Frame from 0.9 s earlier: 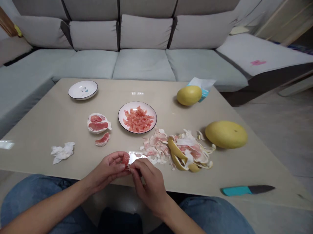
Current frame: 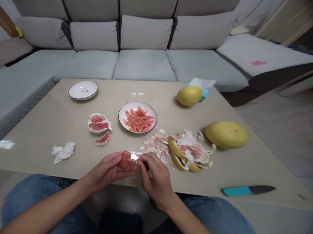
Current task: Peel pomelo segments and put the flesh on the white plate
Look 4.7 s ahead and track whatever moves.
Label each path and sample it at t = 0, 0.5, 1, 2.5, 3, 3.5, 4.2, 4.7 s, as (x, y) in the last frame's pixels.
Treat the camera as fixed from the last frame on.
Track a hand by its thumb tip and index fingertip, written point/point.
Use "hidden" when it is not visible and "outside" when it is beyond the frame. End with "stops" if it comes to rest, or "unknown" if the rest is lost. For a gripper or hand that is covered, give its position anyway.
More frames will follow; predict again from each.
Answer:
pink pomelo flesh segment: (126, 161) (120, 160) (116, 160) (123, 126) (133, 119) (135, 155) (128, 160) (127, 164)
left hand: (122, 156)/(130, 155) (125, 162)/(124, 157) (129, 170)/(122, 163) (135, 130)/(132, 129) (142, 123)/(143, 117) (139, 159)/(141, 149) (133, 164)/(137, 156) (134, 167)/(138, 162)
right hand: (141, 162)/(137, 165) (136, 166)/(132, 169) (134, 165)/(134, 171) (158, 147)/(156, 148) (161, 147)/(159, 145) (144, 160)/(146, 147) (143, 166)/(139, 164) (144, 167)/(143, 171)

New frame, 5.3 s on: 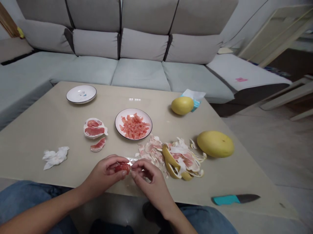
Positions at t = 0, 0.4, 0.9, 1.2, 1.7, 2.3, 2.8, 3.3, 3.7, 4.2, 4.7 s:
pink pomelo flesh segment: (122, 168) (123, 170) (121, 171) (120, 172) (125, 169) (124, 171) (122, 171) (120, 173) (118, 166) (118, 177) (117, 172)
left hand: (128, 171)/(129, 162) (128, 173)/(128, 166) (128, 173)/(129, 170) (125, 173)/(129, 170) (129, 170)/(131, 166) (128, 174)/(130, 162) (127, 175)/(128, 173) (127, 176)/(128, 176) (124, 166)/(124, 165) (126, 166)/(127, 171) (128, 174)/(130, 167)
right hand: (133, 171)/(132, 170) (130, 176)/(127, 174) (130, 176)/(130, 175) (133, 176)/(127, 171) (149, 161)/(149, 157) (134, 175)/(128, 169) (132, 176)/(127, 173) (130, 178)/(129, 177) (136, 165)/(134, 163) (133, 170)/(132, 167) (133, 174)/(130, 170)

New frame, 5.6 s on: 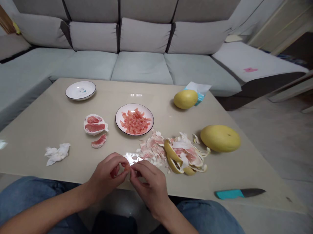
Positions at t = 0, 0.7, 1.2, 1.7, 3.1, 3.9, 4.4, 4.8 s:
pink pomelo flesh segment: (115, 171) (115, 169) (116, 171) (122, 117) (122, 166) (120, 167) (115, 155) (117, 158)
left hand: (126, 171)/(128, 168) (126, 169)/(128, 165) (126, 171)/(131, 166) (130, 118)/(130, 116) (127, 170)/(125, 164) (120, 164)/(119, 162) (113, 152)/(115, 149) (118, 158)/(119, 153)
right hand: (134, 170)/(130, 172) (133, 169)/(129, 170) (135, 163)/(133, 161) (149, 154)/(144, 148) (129, 168)/(128, 169) (136, 159)/(134, 160) (142, 127)/(142, 127) (135, 155)/(134, 152)

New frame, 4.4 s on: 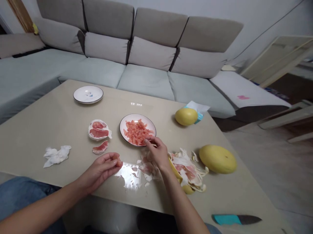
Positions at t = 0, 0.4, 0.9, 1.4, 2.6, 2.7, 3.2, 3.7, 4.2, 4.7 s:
pink pomelo flesh segment: (119, 163) (121, 167) (123, 172) (125, 173) (122, 172) (122, 171) (123, 174) (122, 170) (120, 167) (119, 164)
left hand: (117, 160)/(119, 157) (122, 167)/(123, 162) (126, 177)/(126, 170) (127, 176)/(127, 172) (126, 176)/(125, 170) (125, 175)/(124, 170) (126, 179)/(125, 174) (124, 173)/(123, 170) (122, 170)/(121, 166) (121, 166)/(121, 164)
right hand: (147, 138)/(146, 138) (139, 166)/(137, 162) (128, 178)/(126, 175) (129, 177)/(128, 177) (129, 178)/(128, 176) (130, 178)/(128, 176) (129, 179)/(128, 177) (131, 177)/(130, 175) (124, 186)/(125, 185) (157, 143)/(155, 141)

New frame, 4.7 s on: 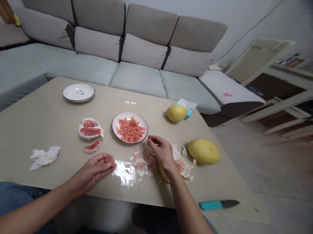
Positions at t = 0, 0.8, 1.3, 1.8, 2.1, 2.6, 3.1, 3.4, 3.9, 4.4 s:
pink pomelo flesh segment: (111, 161) (110, 160) (107, 155) (109, 160) (110, 163) (116, 170) (113, 167) (113, 169) (111, 166) (116, 175)
left hand: (113, 163)/(112, 162) (113, 162)/(112, 160) (110, 156)/(109, 156) (112, 162)/(112, 160) (111, 162)/(112, 160) (117, 170)/(119, 162) (114, 168)/(114, 164) (114, 166)/(115, 162) (117, 170)/(115, 162) (118, 178)/(117, 175)
right hand: (149, 139)/(147, 137) (137, 140)/(135, 138) (145, 119)/(144, 119) (143, 128)/(140, 124) (135, 148)/(131, 148) (124, 171)/(122, 173) (122, 183)/(119, 186) (132, 170)/(126, 166) (137, 164)/(134, 162) (120, 178)/(118, 173)

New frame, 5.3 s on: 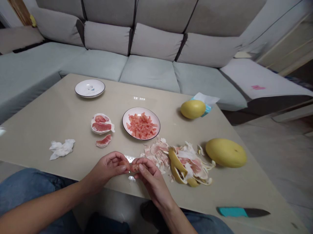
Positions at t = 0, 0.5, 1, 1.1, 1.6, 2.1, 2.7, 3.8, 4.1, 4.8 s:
pink pomelo flesh segment: (128, 167) (127, 169) (127, 168) (128, 168) (125, 168) (120, 169) (119, 168) (114, 165) (115, 167) (115, 170)
left hand: (127, 167)/(127, 163) (127, 165)/(128, 163) (127, 165)/(128, 163) (127, 165)/(127, 163) (126, 166)/(127, 163) (129, 169)/(129, 169) (126, 169)/(127, 170) (125, 165)/(126, 167) (127, 168)/(128, 168) (123, 171)/(126, 172)
right hand: (140, 165)/(136, 164) (136, 170)/(133, 162) (135, 169)/(133, 165) (136, 170)/(133, 166) (139, 166)/(140, 164) (135, 169)/(136, 167) (131, 171)/(131, 167) (132, 168)/(133, 165) (130, 170)/(131, 167) (129, 170)/(131, 168)

